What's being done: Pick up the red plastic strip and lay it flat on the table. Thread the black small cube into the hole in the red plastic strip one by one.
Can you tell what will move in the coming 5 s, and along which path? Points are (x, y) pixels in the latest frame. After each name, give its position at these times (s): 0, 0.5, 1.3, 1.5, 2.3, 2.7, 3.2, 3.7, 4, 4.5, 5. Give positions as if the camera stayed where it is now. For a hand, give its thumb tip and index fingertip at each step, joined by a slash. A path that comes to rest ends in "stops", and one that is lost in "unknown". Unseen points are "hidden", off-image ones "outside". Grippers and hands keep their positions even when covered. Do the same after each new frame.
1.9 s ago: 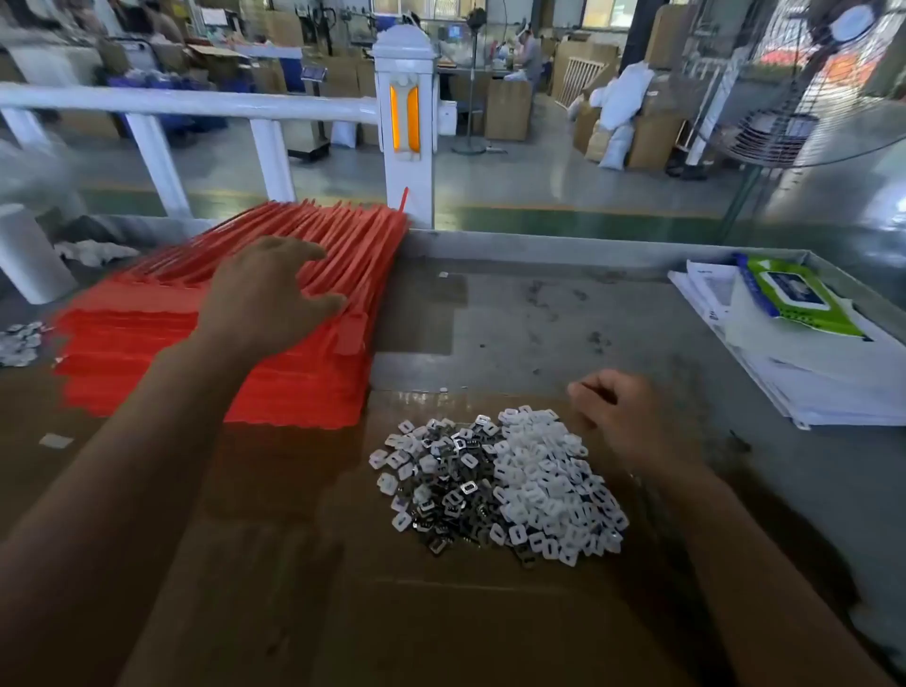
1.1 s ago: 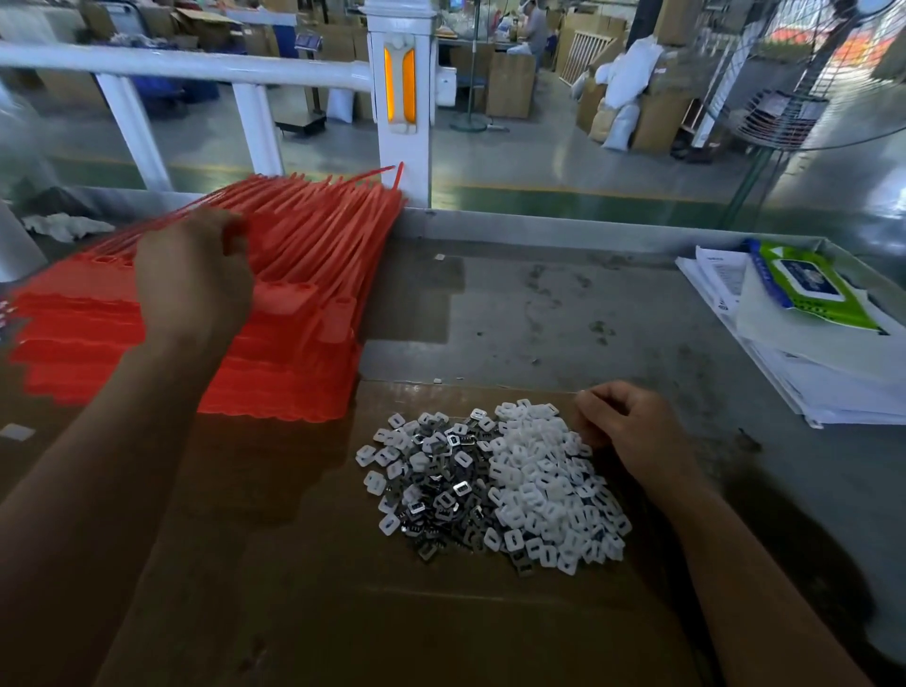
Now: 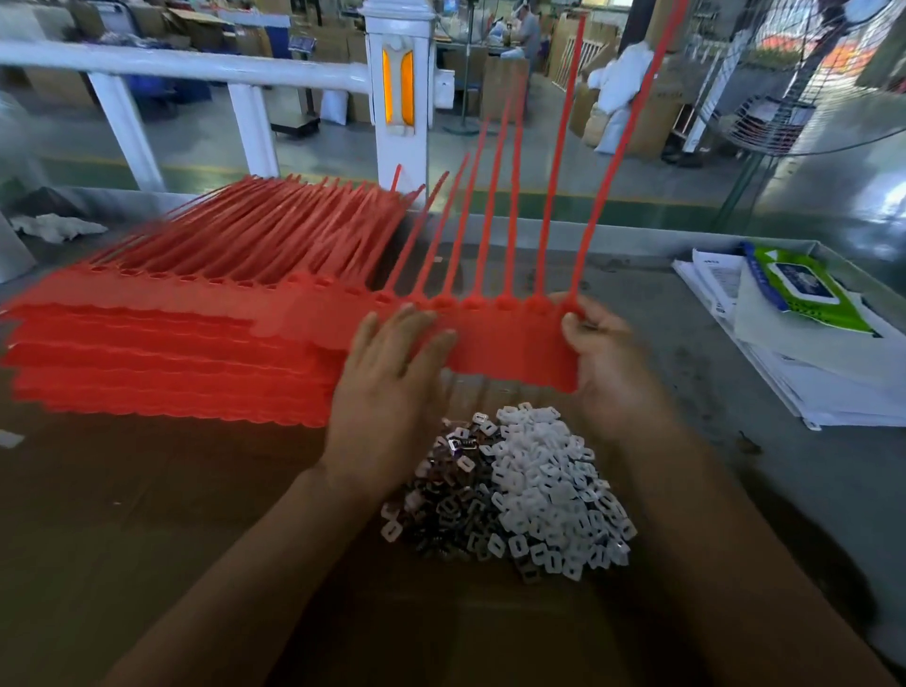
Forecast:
red plastic strip of seal ties: (432, 314) (505, 362) (505, 378) (515, 384) (516, 368) (524, 386) (523, 386) (527, 382) (525, 382) stops
small dark metal insert: hidden hidden hidden hidden hidden hidden hidden (444, 414) (455, 422) (462, 394) (407, 365)
left hand: (431, 375)/(431, 340) (421, 398)/(458, 362) (416, 407)/(440, 382) (380, 415)/(425, 385) (408, 405)/(430, 382) stops
right hand: (556, 314)/(539, 296) (613, 345)/(597, 326) (506, 409)/(497, 373) (516, 415)/(504, 380) (455, 411)/(448, 405) (434, 424)/(424, 413) (430, 429)/(427, 421) (446, 419)/(432, 402) (455, 417)/(437, 396) (460, 393)/(445, 388) (410, 361)/(404, 356)

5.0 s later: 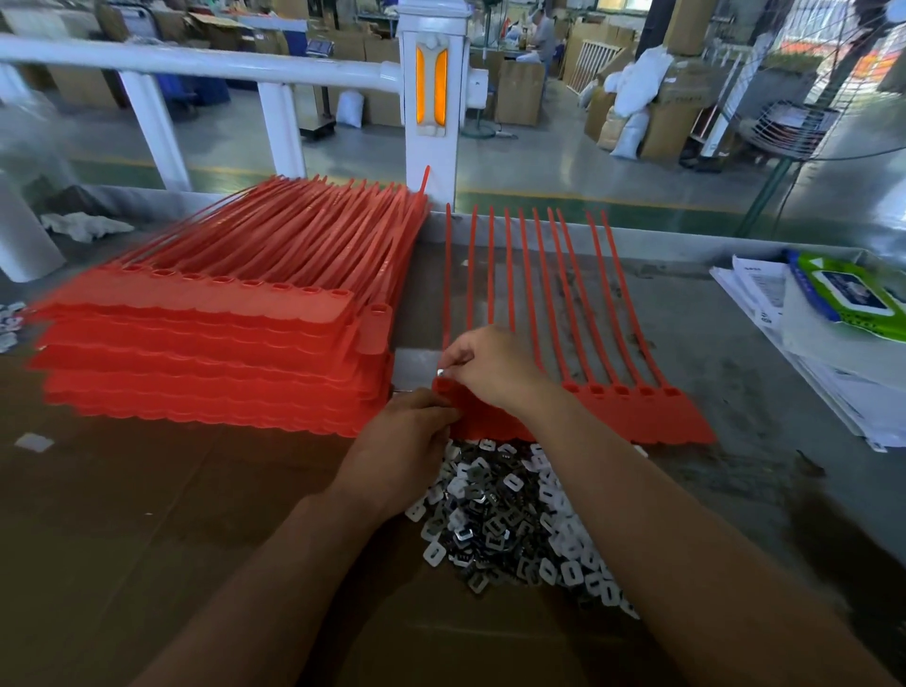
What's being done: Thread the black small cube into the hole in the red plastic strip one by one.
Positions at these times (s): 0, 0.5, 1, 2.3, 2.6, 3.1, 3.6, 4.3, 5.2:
small dark metal insert: hidden hidden hidden hidden (492, 453) (507, 405) (490, 384) (469, 377) (468, 379)
right hand: (444, 369)/(437, 363) (446, 370)/(433, 366) (468, 377)/(436, 364) (487, 449)/(477, 438) (488, 455)/(483, 447) (498, 397)/(498, 402) (488, 382)/(478, 377) (469, 368)/(468, 373) (476, 370)/(460, 366)

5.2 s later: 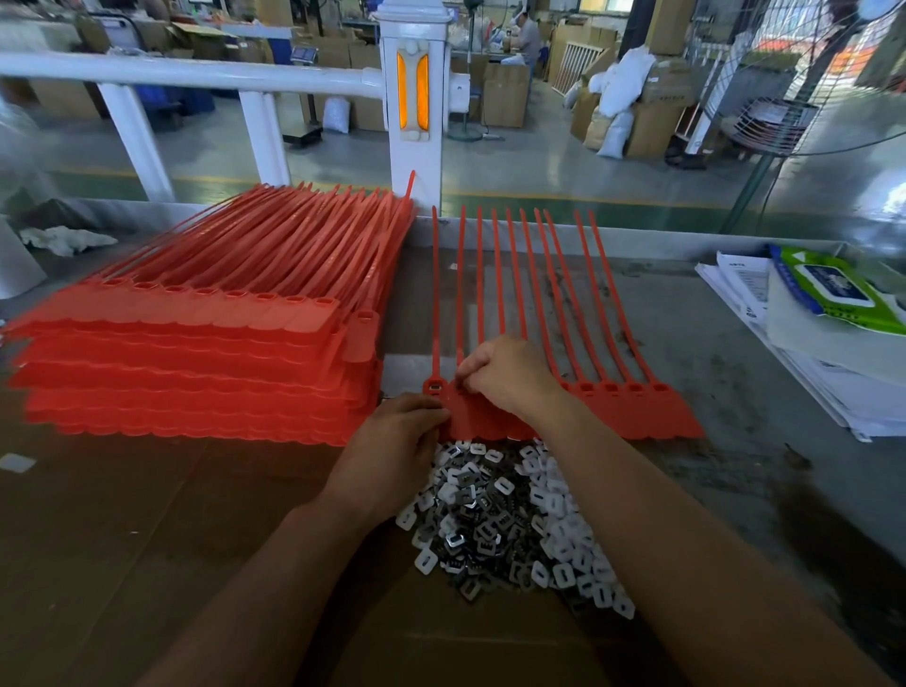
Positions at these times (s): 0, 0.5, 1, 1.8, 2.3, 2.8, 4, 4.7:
small dark metal insert: hidden hidden hidden hidden hidden (480, 461) (487, 374) (483, 384)
right hand: (466, 374)/(450, 370) (472, 375)/(452, 368) (476, 448)/(466, 437) (493, 448)/(488, 456) (496, 437)/(486, 437) (475, 457)/(467, 454) (487, 370)/(479, 367) (484, 380)/(476, 375)

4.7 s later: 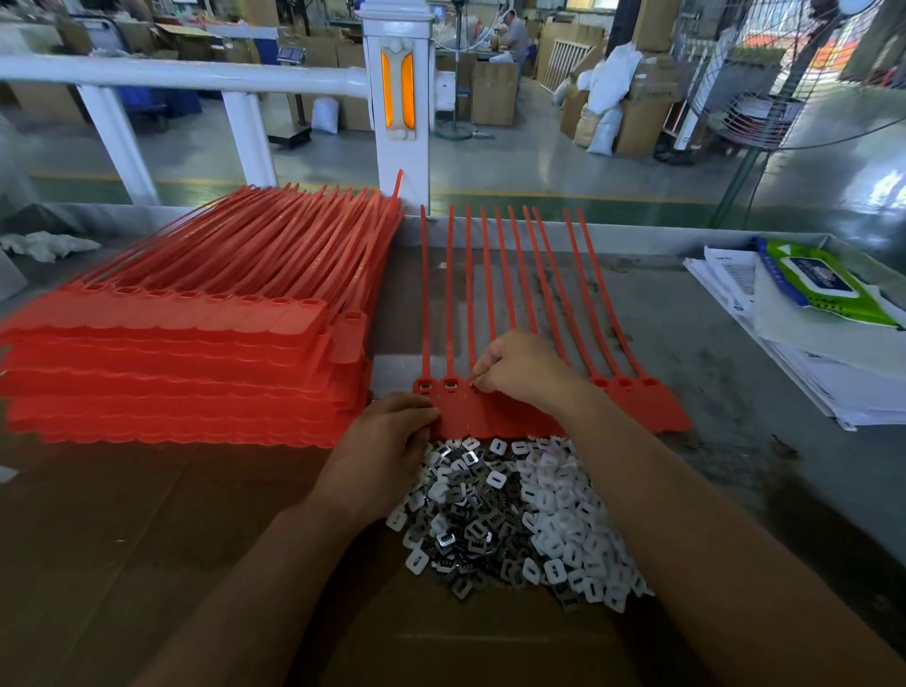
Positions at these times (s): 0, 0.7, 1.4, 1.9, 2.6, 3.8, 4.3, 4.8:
small dark metal insert: hidden hidden (465, 455) (474, 433) (499, 381) stops
right hand: (475, 378)/(466, 373) (473, 398)/(469, 398) (462, 451)/(455, 447) (475, 429)/(458, 420) (504, 375)/(496, 378) (507, 375)/(511, 372) (484, 448)/(476, 442) (462, 443)/(447, 438)

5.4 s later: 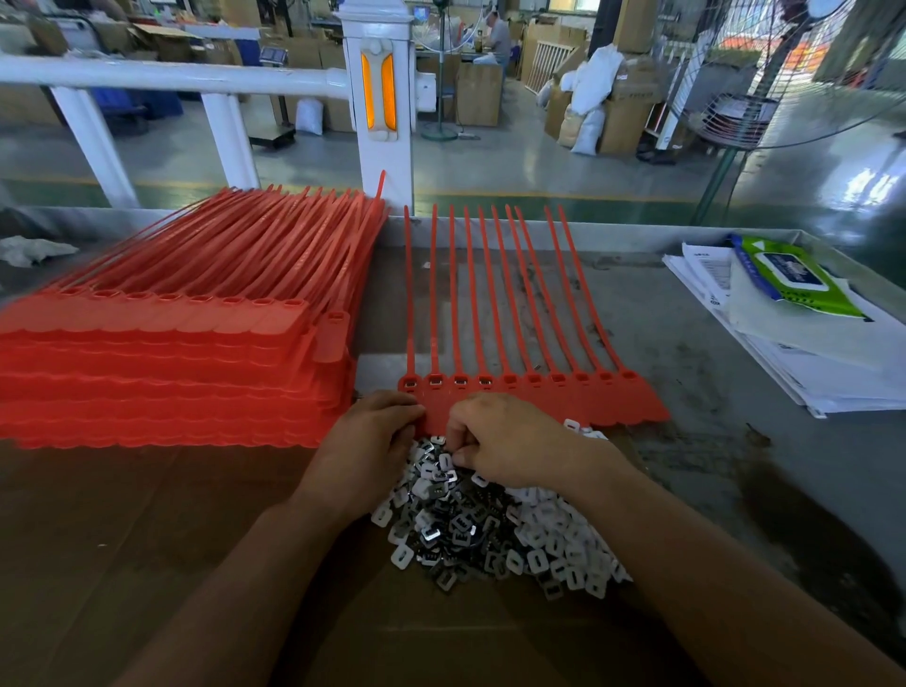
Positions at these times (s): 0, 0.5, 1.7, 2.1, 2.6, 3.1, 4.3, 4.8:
small dark metal insert: (450, 453) (458, 430) (517, 365) (511, 372) (508, 378) (508, 379) hidden (509, 380)
right hand: (449, 449)/(444, 448) (453, 429)/(446, 432) (508, 363)/(512, 358) (510, 363)/(504, 369) (505, 368)/(496, 371) (509, 364)/(491, 369) (475, 426)/(467, 415) (477, 468)/(464, 458)

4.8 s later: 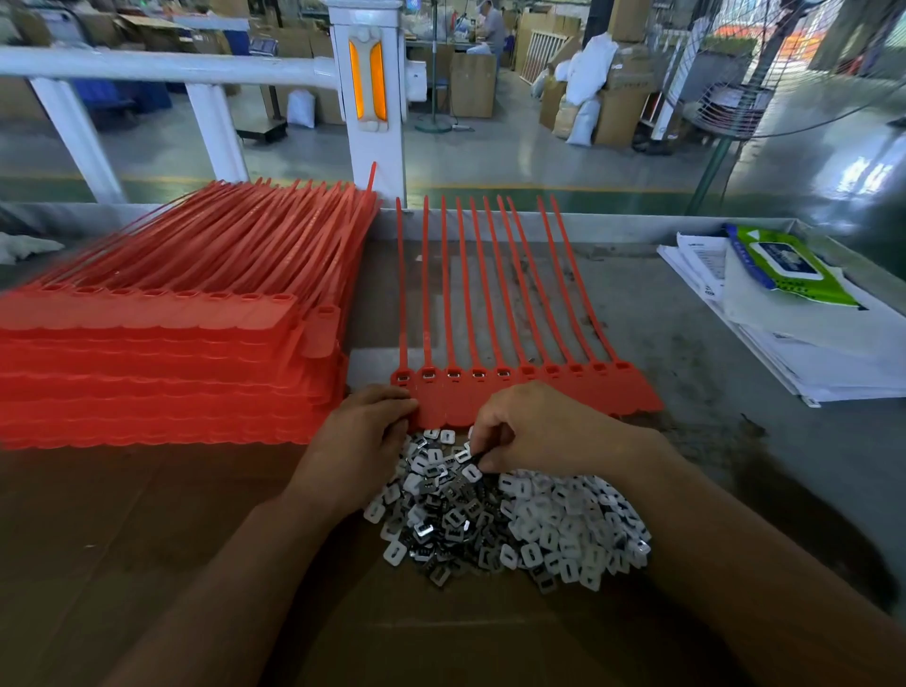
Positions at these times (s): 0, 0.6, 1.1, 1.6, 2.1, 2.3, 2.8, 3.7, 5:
small dark metal insert: (476, 459) (474, 451) (523, 367) stops
small dark metal insert: hidden hidden hidden hidden hidden hidden hidden (465, 433) (552, 368)
right hand: (470, 462)/(457, 452) (471, 449)/(464, 447) (516, 367)/(514, 375) (526, 360)/(524, 365) (521, 363)/(522, 367) (519, 366)/(523, 365) (489, 393)/(487, 392) (461, 424)/(458, 431) (549, 360)/(547, 367)

